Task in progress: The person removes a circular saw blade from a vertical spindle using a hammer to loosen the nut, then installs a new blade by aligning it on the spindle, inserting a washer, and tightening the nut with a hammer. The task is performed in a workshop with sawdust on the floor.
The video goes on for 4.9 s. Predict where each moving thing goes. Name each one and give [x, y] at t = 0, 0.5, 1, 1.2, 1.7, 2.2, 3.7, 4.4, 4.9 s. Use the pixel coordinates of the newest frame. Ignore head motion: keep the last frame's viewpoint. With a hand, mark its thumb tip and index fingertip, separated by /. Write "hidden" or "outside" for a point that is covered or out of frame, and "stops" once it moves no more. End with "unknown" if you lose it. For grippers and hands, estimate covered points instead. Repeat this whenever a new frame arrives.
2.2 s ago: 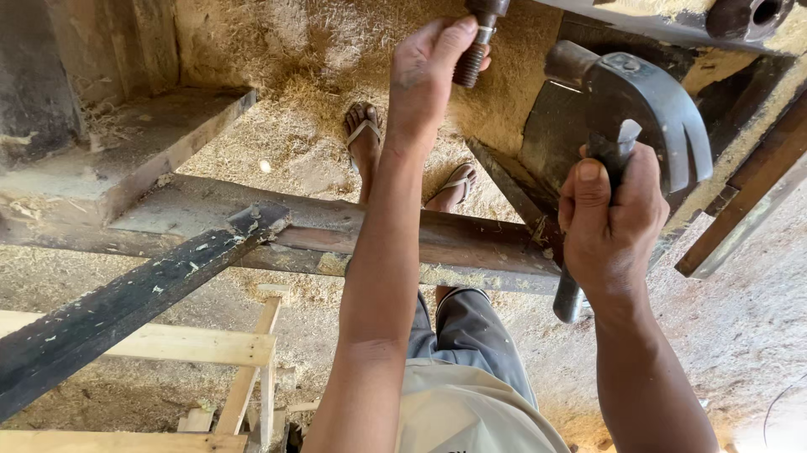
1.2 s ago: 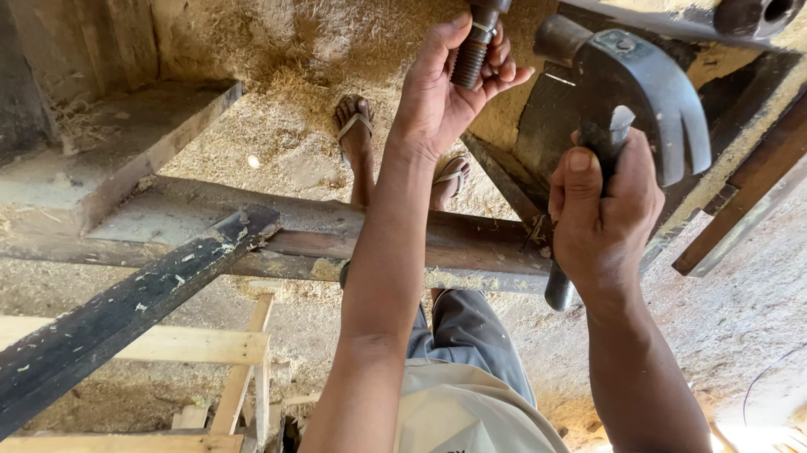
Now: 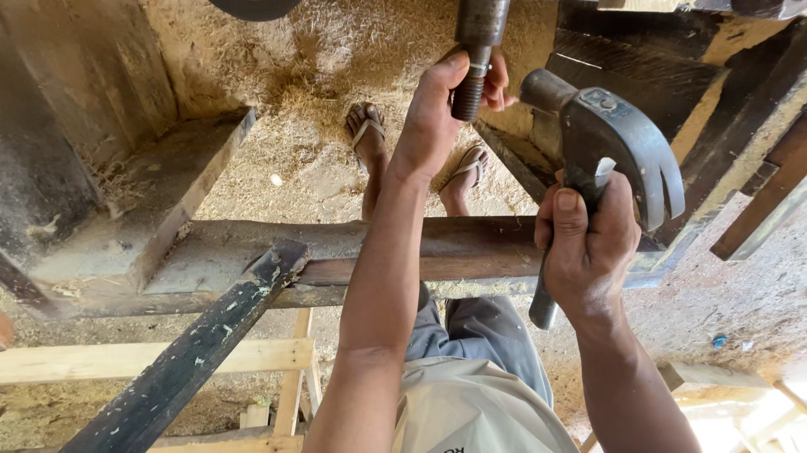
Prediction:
claw hammer: [585, 176] [572, 165] [555, 162] [543, 163] [547, 155] [590, 194] [702, 329] stops
small thin metal ring: [478, 65] [473, 61] [475, 67] [466, 72] [469, 69] [476, 60] outside outside outside
left hand: [463, 71]/[498, 77] [453, 65]/[489, 71] [456, 69]/[492, 66] [453, 66]/[492, 71] [452, 68]/[487, 69] [460, 67]/[487, 48] outside outside outside
right hand: [571, 188]/[564, 186] [563, 174]/[552, 174] [543, 166]/[533, 174] [541, 166]/[528, 171] [522, 169]/[537, 159] [571, 211]/[572, 208] outside outside outside

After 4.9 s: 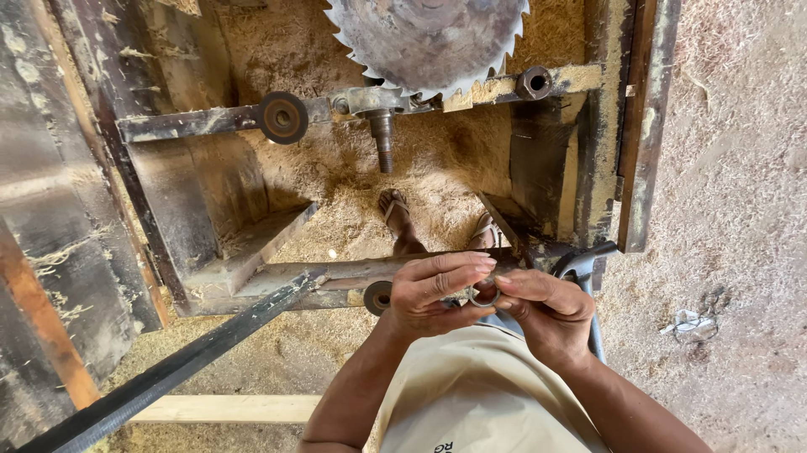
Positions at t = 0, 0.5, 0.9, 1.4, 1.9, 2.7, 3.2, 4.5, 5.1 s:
small thin metal ring: [483, 293] [488, 291] [480, 270] [414, 217] [379, 192] [423, 245] [443, 284] [463, 301] [468, 303]
left hand: [491, 310]/[483, 270] [496, 318]/[488, 271] [489, 291]/[478, 253] [427, 226]/[412, 202] [392, 201]/[376, 177] [410, 258]/[407, 239] [443, 298]/[433, 291] [448, 306]/[454, 302] [447, 303]/[464, 307]
right hand: [502, 305]/[502, 288] [507, 304]/[507, 283] [498, 282]/[495, 264] [457, 222]/[451, 209] [485, 148]/[476, 144] [436, 251]/[434, 239] [455, 292]/[456, 287] [470, 315]/[470, 300] [476, 307]/[470, 302]

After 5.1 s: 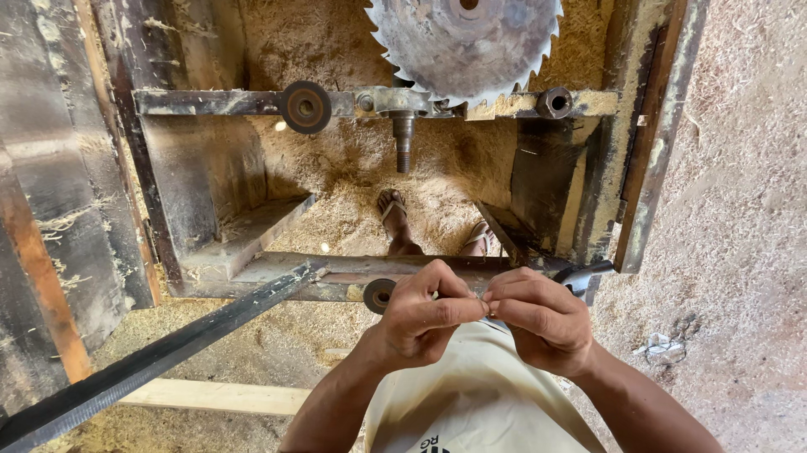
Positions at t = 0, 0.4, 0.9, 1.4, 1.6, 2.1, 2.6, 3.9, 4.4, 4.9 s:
circular saw blade: [468, 10] [468, 10] [468, 10] [464, 18] [475, 9] [446, 49] [345, 251] [342, 221] [341, 211] [341, 204]
small thin metal ring: [487, 311] [489, 308] [454, 253] [373, 223] [363, 226] [362, 237] [368, 265] [391, 197] [389, 195] [387, 177]
left hand: [463, 309]/[485, 315] [480, 317]/[478, 294] [441, 256]/[441, 255] [367, 224]/[368, 214] [360, 223]/[362, 214] [358, 237]/[360, 231] [372, 262]/[369, 259] [386, 195]/[386, 193] [397, 198]/[384, 190] [397, 178]/[387, 172]
right hand: [492, 315]/[491, 310] [498, 316]/[505, 306] [505, 221]/[499, 205] [546, 11]/[543, 20] [558, 7]/[563, 13] [568, 49]/[583, 35] [424, 229]/[433, 233] [384, 206]/[393, 211] [381, 201]/[384, 203] [384, 191]/[385, 197]

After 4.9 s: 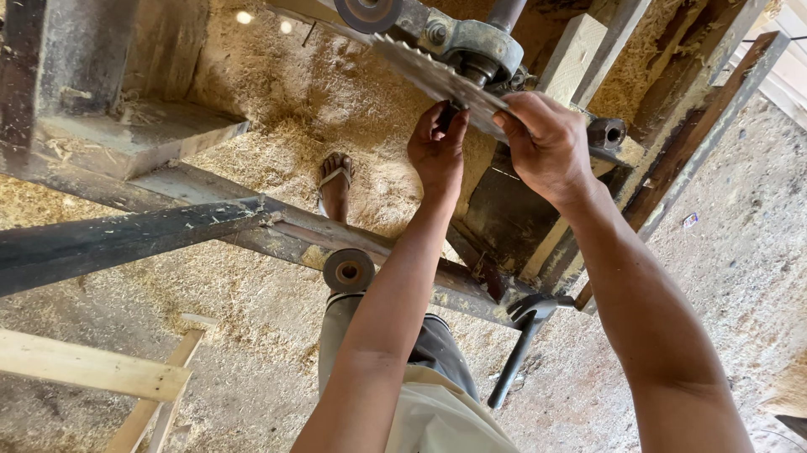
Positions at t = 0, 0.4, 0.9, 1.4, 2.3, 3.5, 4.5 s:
right hand: [502, 105]/[499, 114] [500, 103]/[502, 107] [505, 100]/[504, 107] [504, 105]/[504, 108] [494, 118]/[498, 115] [507, 118]/[500, 111] [532, 128]/[535, 112]

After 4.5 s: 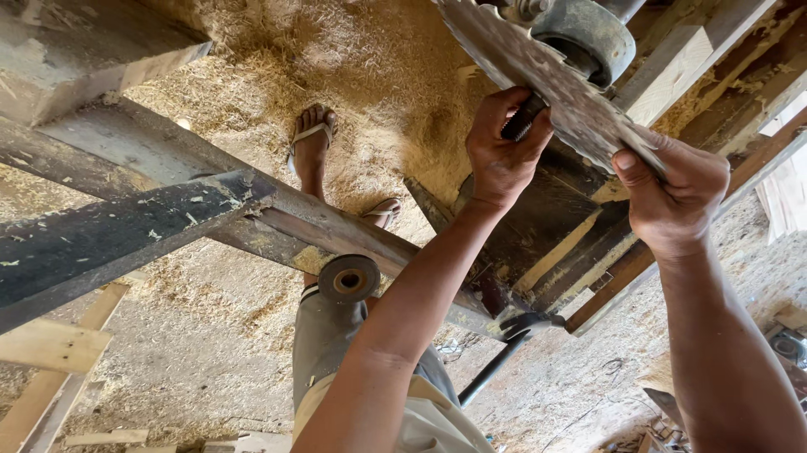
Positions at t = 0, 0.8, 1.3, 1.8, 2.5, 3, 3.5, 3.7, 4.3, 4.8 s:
circular saw blade: [542, 83] [549, 83] [554, 84] [558, 78] [559, 80] [560, 85] [570, 80] [572, 81] [573, 95] [564, 174]
small thin metal ring: [536, 103] [532, 97] [532, 96] [531, 92] [527, 96] [526, 98] [537, 95] [537, 93] [509, 137] [469, 244]
left hand: [549, 110]/[532, 93] [541, 110]/[525, 93] [539, 110]/[523, 92] [540, 107]/[524, 92] [536, 108]/[525, 95] [538, 109]/[526, 98] [549, 107]/[530, 92] [549, 105]/[533, 90] [514, 141]/[504, 131] [459, 234]/[462, 215]
right hand: [622, 147]/[630, 128] [623, 145]/[623, 130] [620, 144]/[624, 125] [626, 130]/[622, 119] [611, 146]/[612, 122] [606, 149]/[610, 124] [615, 139]/[617, 118] [618, 137]/[618, 119] [606, 147]/[610, 130] [581, 208]/[581, 192]

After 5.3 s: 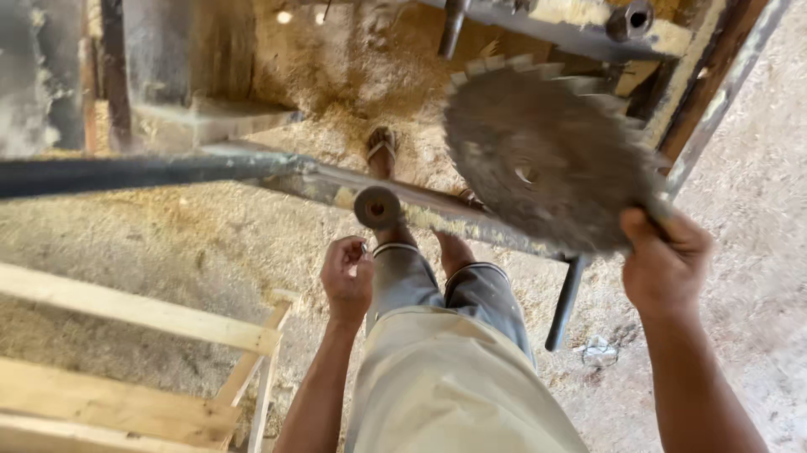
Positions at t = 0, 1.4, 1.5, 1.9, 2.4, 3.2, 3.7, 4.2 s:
circular saw blade: [545, 161] [454, 247] [451, 245] [448, 250] stops
small thin metal ring: [366, 257] [395, 285] [424, 275] [414, 270] [446, 266] [450, 267] [456, 264] [458, 261]
left hand: [366, 258]/[362, 243] [398, 290]/[399, 271] [425, 280]/[428, 263] [418, 276]/[420, 258] [443, 275]/[451, 259] [444, 271]/[453, 260] [452, 271]/[454, 262] [458, 261]/[461, 255]
right hand: [632, 211]/[626, 219] [487, 291]/[486, 275] [488, 288]/[487, 276] [489, 297]/[478, 284] [495, 329]/[479, 322] [453, 278]/[461, 266] [458, 268]/[461, 257] [462, 261]/[465, 255]

